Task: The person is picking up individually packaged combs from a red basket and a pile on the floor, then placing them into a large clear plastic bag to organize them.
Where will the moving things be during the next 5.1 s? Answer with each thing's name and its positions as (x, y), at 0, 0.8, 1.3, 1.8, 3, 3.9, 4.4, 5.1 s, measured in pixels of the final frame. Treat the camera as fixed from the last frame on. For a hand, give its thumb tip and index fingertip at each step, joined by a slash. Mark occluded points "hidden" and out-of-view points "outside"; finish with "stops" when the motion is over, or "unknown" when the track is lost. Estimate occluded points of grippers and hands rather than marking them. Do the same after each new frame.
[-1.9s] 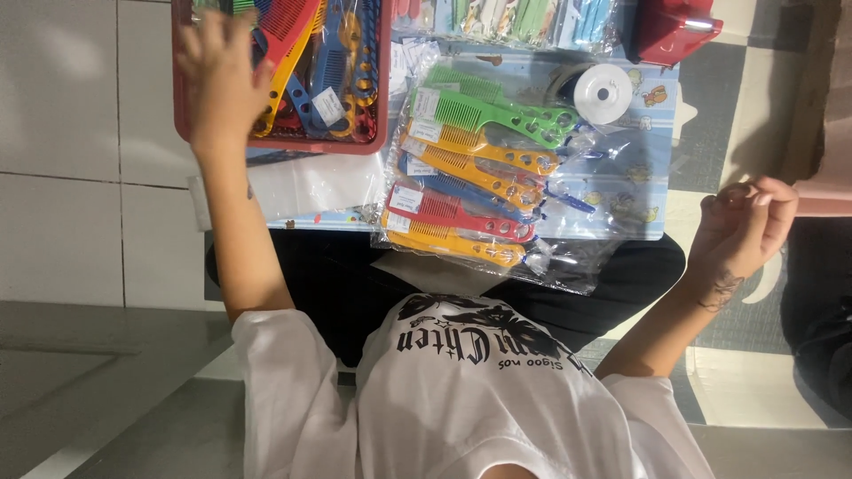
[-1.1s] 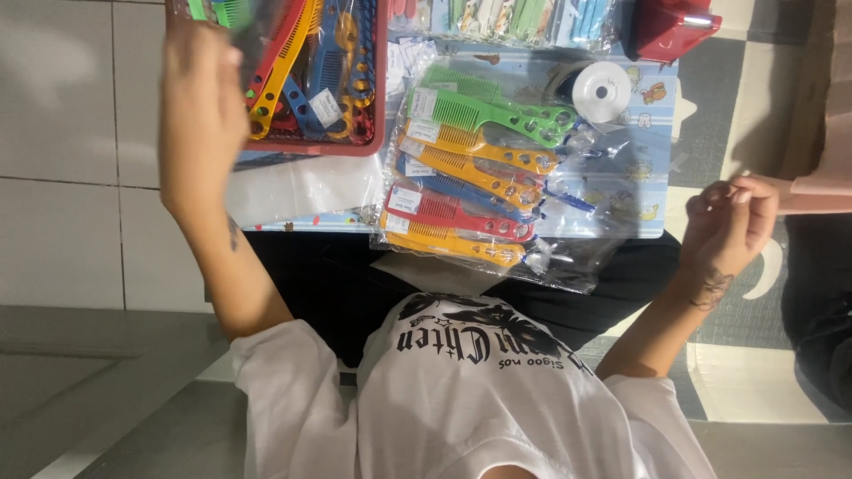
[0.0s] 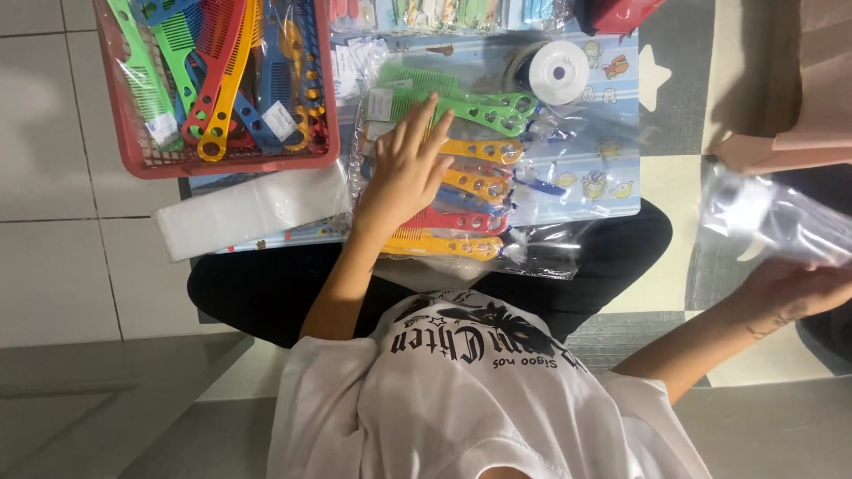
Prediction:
packaged black comb: (788, 222) (613, 171) (610, 167) (580, 152) (486, 128) (439, 85) stops
left hand: (451, 154)/(449, 109) (452, 165)/(450, 120) (452, 163)/(450, 120) (483, 168)/(482, 119) (530, 224)/(554, 188) (514, 202)/(534, 189) (426, 184)/(431, 143) (431, 244)/(446, 249)
right hand: outside (714, 176)/(711, 160) (711, 174)/(705, 156) (675, 180)/(675, 162) (557, 171)/(566, 145) (513, 117)/(538, 102) (509, 168)/(527, 159) (505, 206)/(498, 167)

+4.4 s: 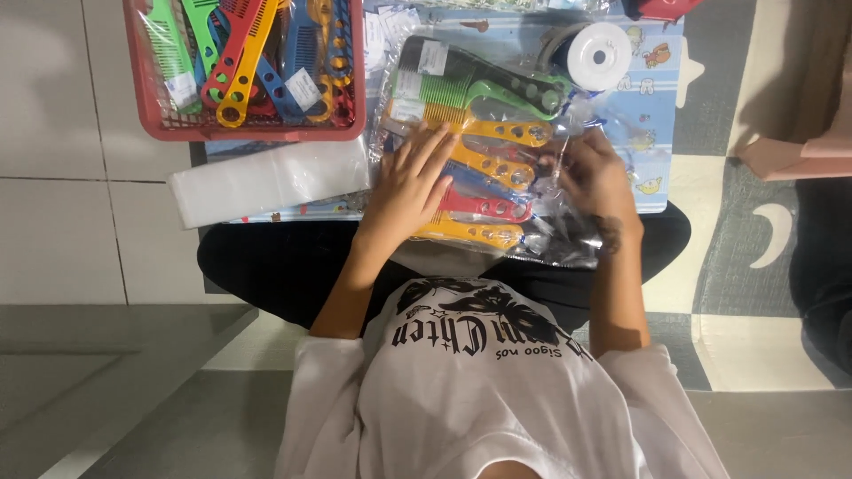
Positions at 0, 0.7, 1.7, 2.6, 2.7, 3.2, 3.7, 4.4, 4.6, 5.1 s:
left hand: (450, 174)/(461, 133) (448, 236)/(462, 242) (459, 237)/(480, 240) (479, 259)/(487, 245) (481, 257)/(489, 240) (480, 260)/(494, 245) (491, 256)/(502, 240) (510, 243)/(518, 253) (503, 240)/(514, 255) (506, 245)/(512, 249)
right hand: (539, 165)/(558, 157) (533, 204)/(529, 163) (499, 236)/(488, 196) (558, 233)/(567, 207) (538, 240)/(555, 214) (540, 236)/(540, 225) (511, 252)/(534, 237) (529, 238)/(541, 238) (549, 216)/(567, 208) (541, 207)/(574, 145)

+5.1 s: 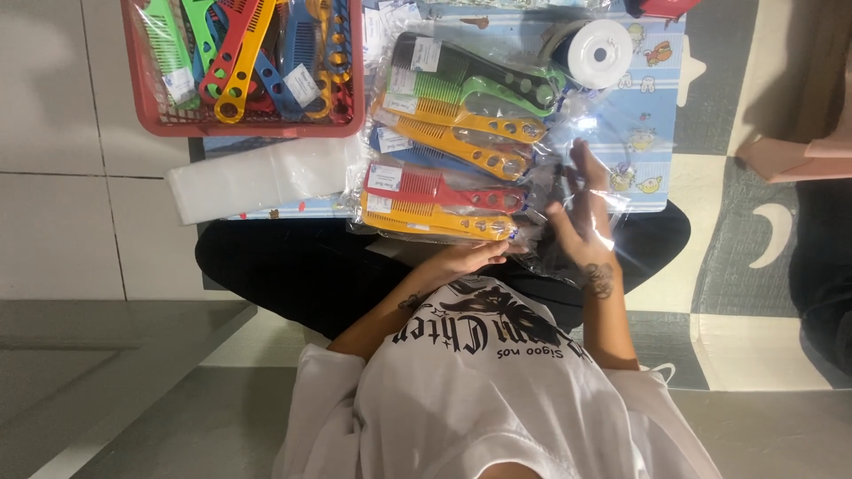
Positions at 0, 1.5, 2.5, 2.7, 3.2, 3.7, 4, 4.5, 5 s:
packaged blue comb: (300, 40) (319, 39) (607, 275) (747, 274) (687, 188) (633, 151) (575, 137) (495, 121) (499, 123)
left hand: (507, 243)/(512, 247) (327, 95)/(301, 0) (531, 289)/(572, 260) (511, 305)/(542, 286) (483, 255)/(505, 232) (484, 239)/(503, 241) (486, 237)/(505, 237) (488, 241)/(499, 229) (487, 241)/(500, 230)
right hand: (544, 204)/(577, 142) (590, 182)/(594, 156) (676, 248)/(686, 242) (851, 260)/(838, 231) (786, 217)/(778, 194) (729, 185)/(723, 156) (672, 174)/(666, 145) (574, 160)/(595, 142) (592, 164)/(614, 170)

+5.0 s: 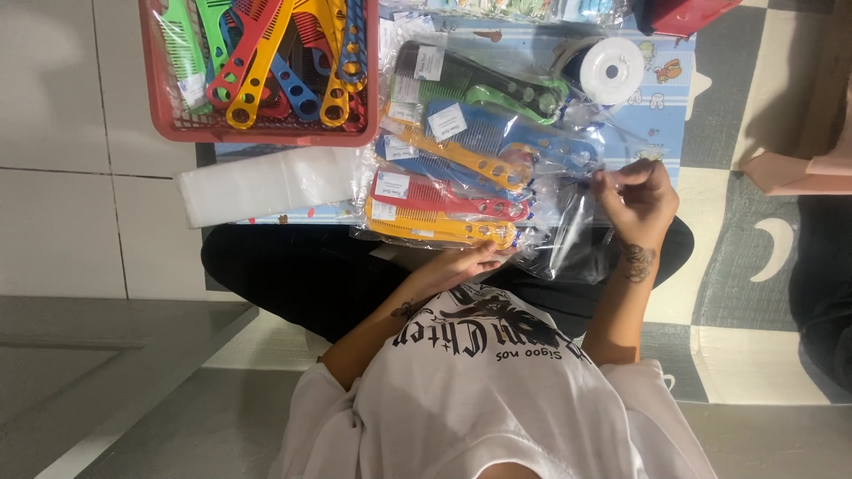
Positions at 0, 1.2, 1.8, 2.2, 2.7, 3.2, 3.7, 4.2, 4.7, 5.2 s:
packaged blue comb: (506, 132) (456, 131) stops
packaged green comb: (181, 44) (181, 44) (181, 44) (181, 44) (181, 44) (185, 52) (187, 50) (416, 189) (494, 269) (618, 264)
left hand: (492, 247)/(504, 237) (492, 247)/(503, 240) (496, 252)/(506, 248) (495, 253)/(514, 250) (380, 231)/(393, 208) (168, 26)/outside (134, 1)/outside (380, 184)/(384, 168) (467, 255)/(487, 241) (459, 267)/(467, 257)
right hand: (598, 174)/(619, 180) (626, 160)/(646, 137) (558, 158)/(567, 147) (549, 155)/(562, 147) (654, 153)/(663, 139) (658, 148)/(663, 141) (667, 152)/(671, 142) (747, 173)/(749, 168) (584, 258)/(580, 214) (743, 251)/(749, 243)

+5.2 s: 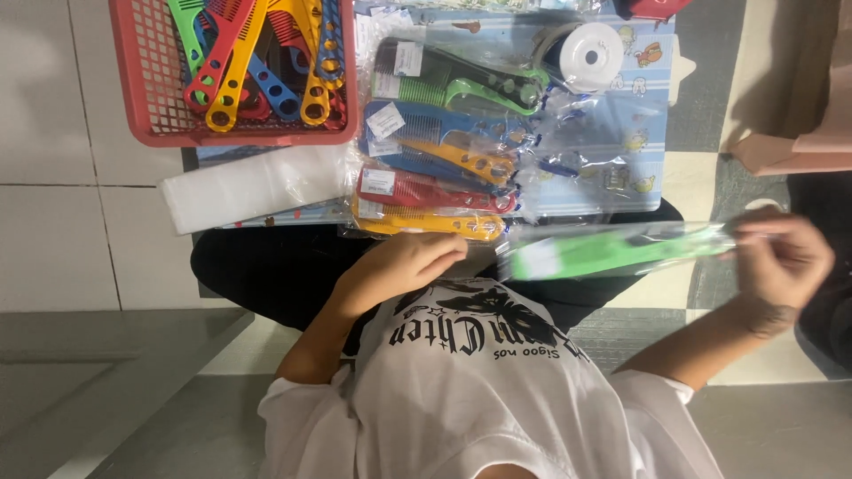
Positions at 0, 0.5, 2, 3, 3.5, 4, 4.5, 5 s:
packaged black comb: (457, 71) (457, 71) (457, 71) (457, 71) (457, 71) (457, 71) (494, 91) (521, 96)
packaged blue comb: (446, 125) (446, 125) (446, 125) (446, 125) (446, 125) (446, 125) (473, 139) (481, 121)
packaged green comb: (612, 251) (750, 207) (645, 190) (492, 163) (435, 164) (446, 161) (460, 174) (454, 128)
large clear plastic bag of combs: (477, 149) (477, 149) (474, 148) (471, 148) (466, 146) (473, 148) (475, 156) (460, 157)
left hand: (452, 262)/(460, 250) (482, 279)/(492, 268) (469, 243)/(479, 255) (474, 239)/(487, 239) (471, 237)/(487, 240) (463, 230)/(487, 232) (435, 225)/(455, 217) (358, 156)/(366, 128)
right hand: (737, 233)/(743, 225) (849, 273)/(848, 261) (745, 193)/(749, 189) (581, 187)/(582, 162) (514, 184)/(526, 190) (604, 191)/(589, 194) (609, 262)/(580, 254) (532, 240)/(502, 214)

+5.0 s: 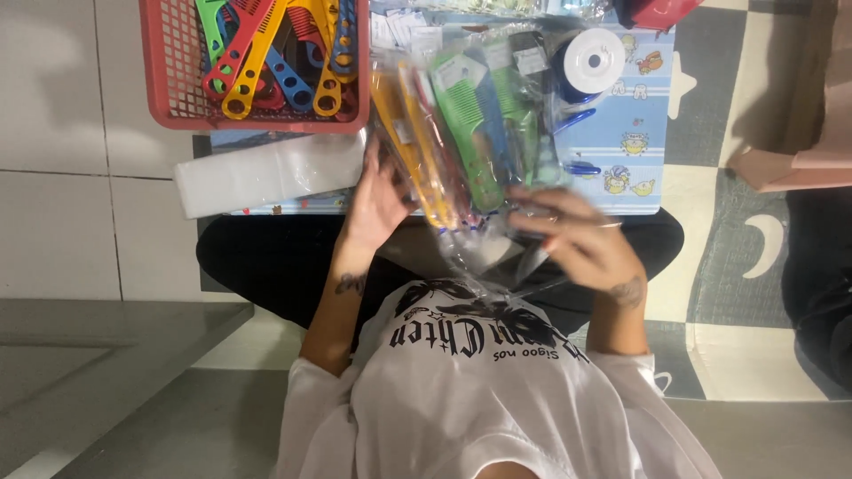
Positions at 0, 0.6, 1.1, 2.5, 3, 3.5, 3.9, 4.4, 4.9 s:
packaged black comb: (535, 104) (538, 109) (546, 116) hidden hidden hidden (546, 92) (542, 86) (548, 95)
packaged blue comb: (495, 126) (492, 133) (497, 137) hidden hidden hidden (490, 91) (488, 86) (498, 98)
packaged green comb: (467, 133) (462, 122) (461, 144) hidden hidden hidden (444, 94) (444, 92) (454, 105)
large clear plastic bag of combs: (477, 160) (481, 167) (483, 167) hidden hidden (479, 120) (470, 125) (475, 120) (482, 134)
left hand: (371, 157)/(379, 131) (465, 194)/(483, 161) (407, 247)/(408, 237) unknown
right hand: (543, 244)/(514, 218) (569, 178)/(563, 137) (571, 221)/(566, 203) unknown

